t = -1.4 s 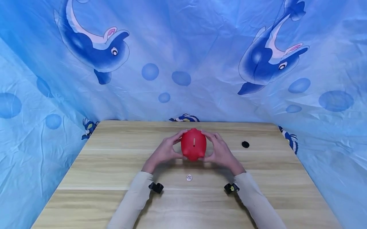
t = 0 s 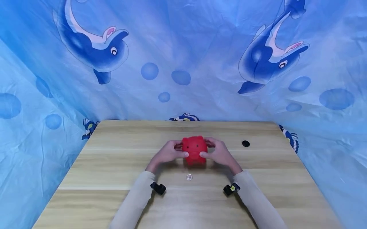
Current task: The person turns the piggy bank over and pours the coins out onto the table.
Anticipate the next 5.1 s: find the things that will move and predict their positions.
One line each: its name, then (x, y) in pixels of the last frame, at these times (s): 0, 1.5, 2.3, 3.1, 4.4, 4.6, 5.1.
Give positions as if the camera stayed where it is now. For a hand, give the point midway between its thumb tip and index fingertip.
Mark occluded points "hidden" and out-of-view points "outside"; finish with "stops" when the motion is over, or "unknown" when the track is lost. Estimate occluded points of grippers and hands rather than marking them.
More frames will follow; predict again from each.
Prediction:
red piggy bank: (194, 150) (194, 146) (194, 142) (193, 143) (195, 144) (194, 146) (194, 148)

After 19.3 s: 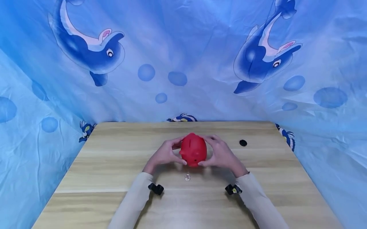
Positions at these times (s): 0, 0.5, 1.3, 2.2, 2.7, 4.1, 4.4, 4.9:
red piggy bank: (194, 150) (192, 149) (192, 142) (193, 146) stops
right hand: (195, 153) (195, 150) (196, 145) (197, 147) (197, 147) (198, 149) stops

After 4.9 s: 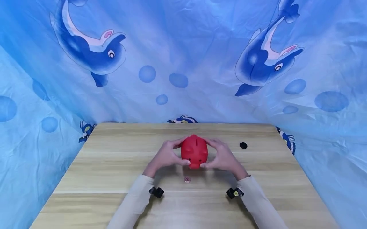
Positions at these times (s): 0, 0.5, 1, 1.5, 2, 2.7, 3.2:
red piggy bank: (194, 151) (195, 154) (195, 152) (194, 151) (194, 152) (193, 151) (202, 146)
left hand: (187, 151) (187, 150) (187, 148) (187, 150) (187, 150) (187, 149) (196, 143)
right hand: (198, 154) (199, 153) (198, 151) (198, 152) (198, 152) (197, 151) (205, 146)

